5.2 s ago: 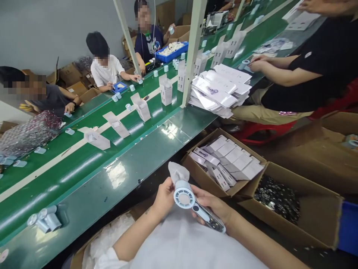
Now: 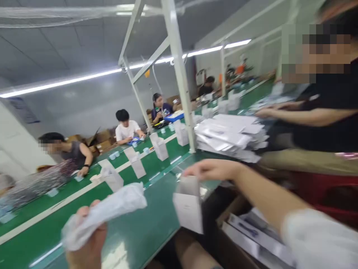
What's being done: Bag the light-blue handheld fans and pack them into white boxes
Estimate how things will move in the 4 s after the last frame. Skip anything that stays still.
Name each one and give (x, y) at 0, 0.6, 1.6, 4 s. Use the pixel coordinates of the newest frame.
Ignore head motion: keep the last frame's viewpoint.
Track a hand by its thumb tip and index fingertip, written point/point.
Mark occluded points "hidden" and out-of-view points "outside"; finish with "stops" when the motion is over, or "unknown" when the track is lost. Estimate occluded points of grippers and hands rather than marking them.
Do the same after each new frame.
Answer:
light-blue handheld fan: (106, 211) (127, 196) (137, 188) hidden
bubble-wrap bag: (105, 213) (126, 197) (137, 188) hidden
white product box: (189, 205) (143, 214) (141, 208) (80, 197)
left hand: (97, 206)/(99, 205) (105, 203)/(104, 201) (137, 186)/(137, 181) unknown
right hand: (187, 176)/(187, 176) (143, 183)/(143, 176) (147, 206)/(140, 185) (120, 206)/(123, 198)

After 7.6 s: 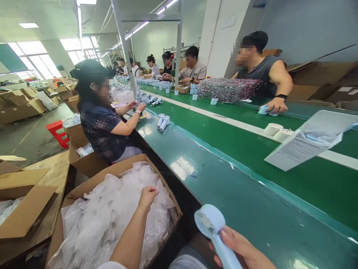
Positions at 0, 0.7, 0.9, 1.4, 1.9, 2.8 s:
light-blue handheld fan: hidden (232, 267) outside outside outside outside
bubble-wrap bag: hidden (182, 208) (199, 220) (207, 214) (225, 224) (248, 231)
left hand: (161, 191)/(158, 194) (186, 209)/(180, 202) (202, 224)/(193, 220) (209, 225)/(201, 220) (219, 249)/(227, 257) outside

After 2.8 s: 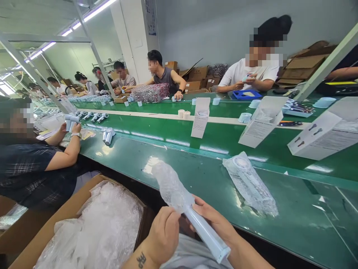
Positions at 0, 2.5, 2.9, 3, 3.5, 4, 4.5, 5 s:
light-blue handheld fan: (199, 222) (223, 172) stops
bubble-wrap bag: (171, 187) (223, 173) stops
light-blue handheld fan: (110, 136) (110, 135) (114, 133) (123, 132) (185, 166) (184, 177) (193, 194) (195, 205)
bubble-wrap bag: hidden hidden (190, 174) (183, 164) (168, 166) (172, 181) (169, 167) (180, 170)
left hand: (175, 217)/(183, 213) (114, 138)/(111, 138) (116, 135)/(114, 137) (123, 135)/(123, 138) (179, 175)/(180, 180) (184, 179)/(178, 175) (183, 179)/(177, 175) (184, 188)/(188, 189)

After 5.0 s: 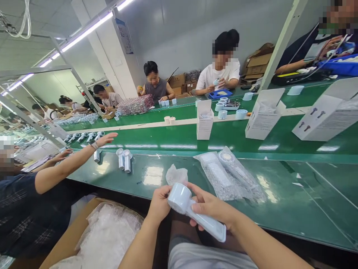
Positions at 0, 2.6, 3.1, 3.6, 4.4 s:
light-blue handheld fan: (195, 211) (188, 168) stops
bubble-wrap bag: (176, 176) (189, 168) stops
light-blue handheld fan: (97, 155) (96, 155) (148, 188) (159, 200) (178, 166)
bubble-wrap bag: hidden hidden hidden (106, 208) (158, 174)
left hand: (179, 195)/(182, 196) (98, 154)/(99, 157) (131, 211)/(133, 212) (101, 206)/(102, 207) (148, 189)/(147, 177)

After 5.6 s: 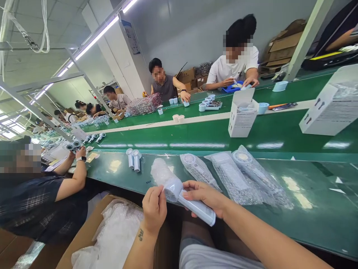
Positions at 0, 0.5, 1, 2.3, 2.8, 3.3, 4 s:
light-blue handheld fan: (189, 201) (193, 204) (184, 193) (193, 175) stops
bubble-wrap bag: (163, 174) (166, 183) (166, 182) (193, 175) stops
light-blue handheld fan: (137, 160) (137, 160) (137, 160) (137, 160) (137, 160) (185, 180) (206, 208)
bubble-wrap bag: hidden hidden hidden hidden (112, 196) (157, 170) hidden
left hand: (163, 194)/(165, 189) (175, 200)/(179, 197) (171, 188)/(172, 187) unknown
right hand: (183, 196)/(180, 190) (184, 197)/(185, 189) (176, 179)/(181, 180) (193, 184)/(192, 180) (134, 163)/(135, 160) (179, 178)/(179, 174) (203, 204)/(198, 196)

